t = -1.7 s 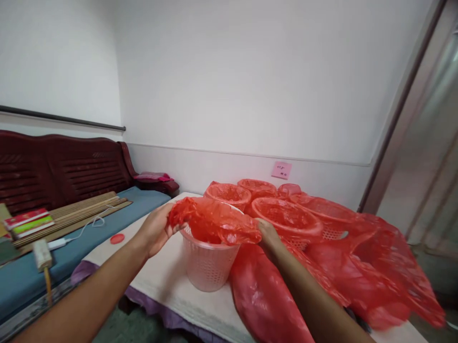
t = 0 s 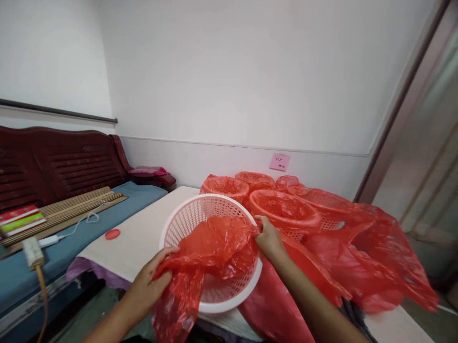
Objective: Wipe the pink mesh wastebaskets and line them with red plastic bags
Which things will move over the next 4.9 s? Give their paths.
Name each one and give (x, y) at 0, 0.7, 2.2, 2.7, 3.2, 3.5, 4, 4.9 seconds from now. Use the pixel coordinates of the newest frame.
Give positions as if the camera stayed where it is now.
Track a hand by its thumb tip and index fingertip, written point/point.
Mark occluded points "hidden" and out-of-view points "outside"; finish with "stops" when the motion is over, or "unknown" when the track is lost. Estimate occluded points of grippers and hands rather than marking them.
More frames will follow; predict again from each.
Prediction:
pale pink mesh wastebasket: (211, 253) (214, 260) (212, 262) (211, 260) (210, 261) stops
red plastic bag: (206, 259) (207, 250) (210, 251) (211, 252) (207, 254) (208, 252) (207, 244) (206, 245)
left hand: (171, 265)/(178, 250) (170, 230)/(173, 222) (213, 267)/(204, 270) unknown
right hand: (252, 228)/(250, 217) (255, 236)/(251, 223) (252, 237)/(243, 222) (252, 237)/(242, 225) (248, 234)/(237, 215) (244, 226)/(235, 221) (237, 220)/(237, 214) (240, 212)/(242, 214)

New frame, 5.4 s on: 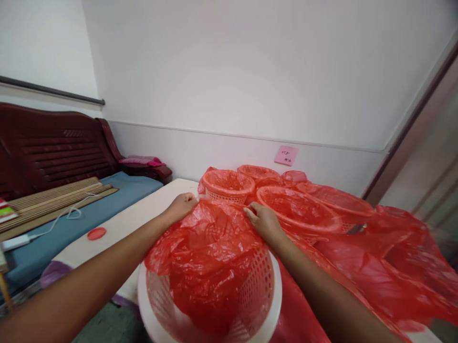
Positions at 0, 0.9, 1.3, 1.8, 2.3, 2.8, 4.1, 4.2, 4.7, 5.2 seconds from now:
pale pink mesh wastebasket: (210, 283) (213, 281) (211, 279) (212, 278) (213, 278) (213, 278) (209, 283) (205, 289) (205, 296) (207, 293)
red plastic bag: (206, 259) (196, 271) (198, 271) (200, 265) (201, 266) (202, 264) (197, 266) (191, 269) (187, 274) (189, 271)
left hand: (201, 197)/(196, 204) (201, 231)/(197, 230) (182, 228)/(182, 225) (189, 210)/(182, 216) (182, 207)/(180, 213) (185, 206)/(178, 216) (182, 208)/(175, 216) (177, 211)/(169, 220) (178, 212)/(165, 224) (177, 216)/(176, 225)
right hand: (246, 210)/(250, 217) (246, 209)/(237, 201) (235, 212)/(232, 206) (244, 210)/(234, 202) (238, 210)/(234, 207) (237, 208)/(239, 213) (238, 213)/(240, 217) (238, 215)/(241, 220) (239, 217)/(248, 226) (238, 217)/(242, 224)

